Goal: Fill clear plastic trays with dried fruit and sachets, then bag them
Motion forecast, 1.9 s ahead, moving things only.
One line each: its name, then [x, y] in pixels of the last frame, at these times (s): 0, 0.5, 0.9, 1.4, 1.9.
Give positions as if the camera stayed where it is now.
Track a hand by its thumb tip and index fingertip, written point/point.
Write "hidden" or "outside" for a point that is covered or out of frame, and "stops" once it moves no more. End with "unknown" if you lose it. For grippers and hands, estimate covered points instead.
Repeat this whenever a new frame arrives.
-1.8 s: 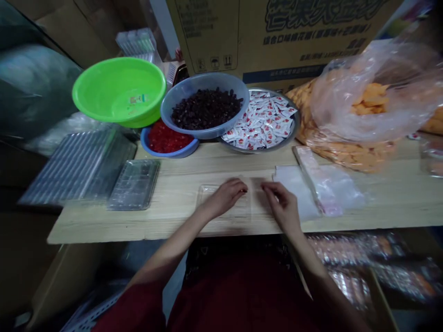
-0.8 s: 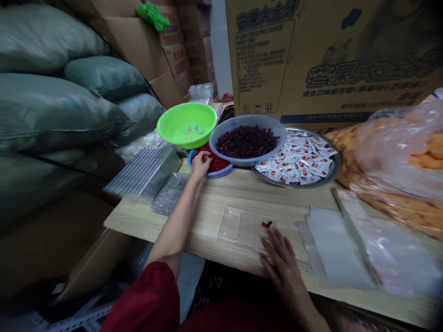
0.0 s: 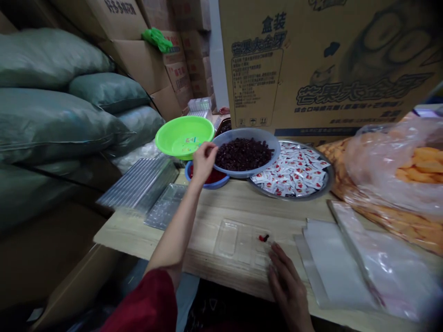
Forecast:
red and dark dried fruit pieces: hidden hidden [236, 169] [267, 246] [260, 247]
left hand: [216, 150]/[216, 150] [246, 154]/[247, 153] [238, 176]/[239, 171] [263, 250]/[271, 251] [211, 197]/[215, 197]

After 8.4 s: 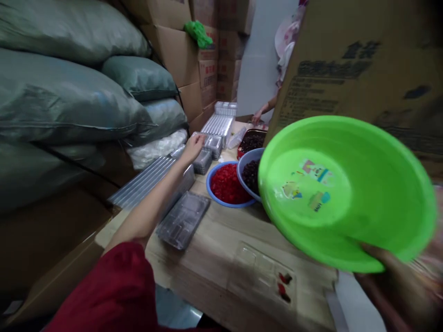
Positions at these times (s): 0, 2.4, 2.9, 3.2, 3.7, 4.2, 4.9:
green plastic basin: [343, 192] outside hidden hidden hidden outside outside
clear compartment tray: [263, 280] [263, 280] [263, 280] [263, 280] [263, 280] [272, 286] [278, 290]

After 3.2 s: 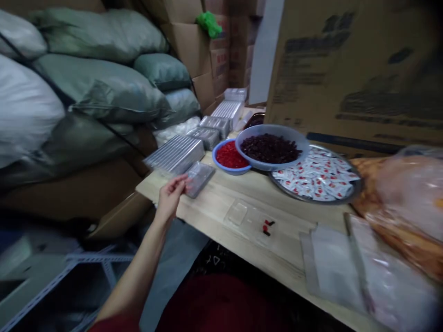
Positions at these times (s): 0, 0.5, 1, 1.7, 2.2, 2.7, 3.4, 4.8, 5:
clear compartment tray: [251, 222] [251, 222] [254, 222] [255, 219] [255, 219] [255, 219] [255, 219] [266, 224] [274, 231]
red dried fruit pieces: hidden hidden hidden hidden [238, 154] [263, 176] [276, 234] [302, 242] [302, 242]
left hand: [187, 181]/[188, 176] [212, 200]/[206, 183] [242, 207]/[243, 200] [233, 161]/[233, 159] [235, 154]/[234, 155] [253, 179]/[255, 175] [269, 238]/[271, 242] [248, 203]/[250, 198] [250, 215]/[252, 208]

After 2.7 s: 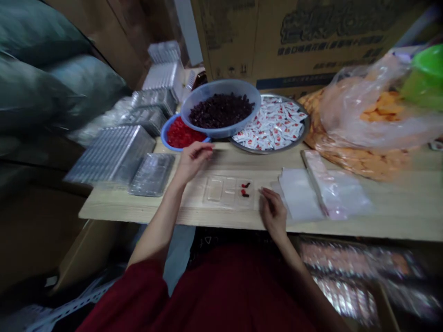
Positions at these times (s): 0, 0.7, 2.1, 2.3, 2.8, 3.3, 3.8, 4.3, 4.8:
clear compartment tray: [229, 192] [229, 192] [239, 192] [247, 197] stops
red dried fruit pieces: [211, 148] [244, 202] [262, 206] stops
white and red sachet: hidden hidden hidden hidden [276, 130] [260, 187] [248, 199] [249, 206] [246, 204]
white and red sachet: hidden hidden hidden hidden hidden hidden hidden [253, 168] [246, 190]
left hand: [212, 154]/[213, 149] [246, 204]/[249, 206] [218, 180]/[219, 173] [223, 190]/[223, 183] [225, 169]/[227, 164] [271, 146]/[275, 143] [273, 150]/[265, 154] [255, 163]/[256, 164] [249, 190]/[250, 186]
right hand: [266, 202]/[262, 194] [249, 204]/[246, 195] [298, 149]/[294, 142] [260, 142]/[261, 141] [270, 132]/[275, 131] [267, 183]/[263, 182] [251, 198]/[247, 197] [247, 213]/[246, 201] [246, 214]/[243, 206]

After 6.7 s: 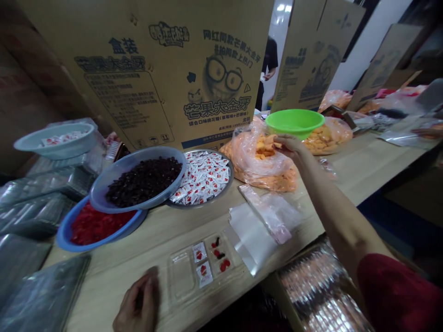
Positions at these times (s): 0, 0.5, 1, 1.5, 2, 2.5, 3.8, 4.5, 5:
clear compartment tray: [202, 267] [202, 267] [202, 267] [192, 273] [176, 295] stops
clear plastic lid: hidden hidden hidden hidden hidden hidden [123, 298] [172, 276] [195, 283]
orange mango piece: [276, 145] [180, 268] [173, 271] [174, 268] [167, 278] [159, 290] [169, 301] stops
orange mango piece: hidden [188, 273] [194, 269] [187, 274] [157, 282] [162, 274] [167, 287] stops
left hand: [152, 284]/[150, 277] [183, 254]/[185, 240] [180, 264]/[178, 256] [179, 269]/[180, 259] [168, 272]/[170, 264] [154, 289]/[166, 273] [148, 313]/[137, 303] outside [160, 291]/[153, 274]
right hand: [269, 138]/[277, 138] [193, 257]/[192, 249] [198, 253]/[197, 243] [197, 261]/[193, 253] [168, 275]/[159, 260] [181, 287]/[175, 288] [196, 300]/[185, 261] [170, 312]/[164, 302] [220, 262]/[223, 251]

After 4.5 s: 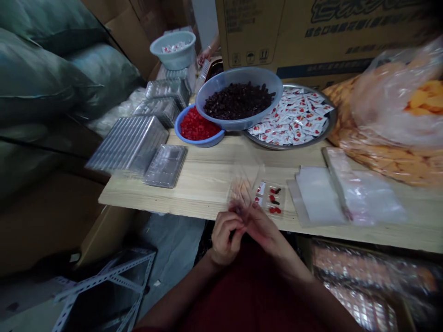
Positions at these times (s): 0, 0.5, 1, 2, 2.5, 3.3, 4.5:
clear compartment tray: [258, 196] [258, 196] [258, 196] [253, 194] [251, 214] [259, 199] [263, 187]
clear plastic lid: [244, 183] [255, 198] [260, 191] [249, 195] [247, 211] [247, 200] [250, 189]
red and dark dried fruit pieces: [275, 190] [275, 190] [275, 190] [275, 190] [268, 201] [277, 182] [280, 169]
red and dark dried fruit pieces: [274, 200] [274, 200] [274, 200] [274, 200] [271, 210] [281, 191] [284, 177]
red dried fruit pieces: [275, 210] [275, 210] [275, 210] [275, 210] [279, 206] [285, 200] [287, 186]
white and red sachet: [258, 202] [258, 202] [258, 202] [258, 202] [257, 220] [261, 206] [264, 192]
white and red sachet: [260, 188] [260, 188] [260, 188] [260, 188] [253, 207] [259, 191] [261, 179]
orange mango piece: [239, 195] [239, 195] [239, 195] [239, 195] [238, 225] [240, 215] [244, 203]
orange mango piece: [242, 186] [242, 186] [242, 186] [242, 186] [234, 214] [235, 203] [238, 191]
left hand: [243, 229]/[244, 230] [231, 187]/[226, 176] [238, 178]/[238, 170] [232, 185]/[229, 182] [222, 224]/[214, 220] [240, 205]/[239, 200] [240, 193]/[241, 189]
right hand: [241, 201]/[234, 194] [283, 196]/[285, 191] [288, 196]/[291, 186] [272, 194]/[268, 183] [274, 200]/[268, 191] [294, 203]/[297, 191] [306, 195]/[315, 212]

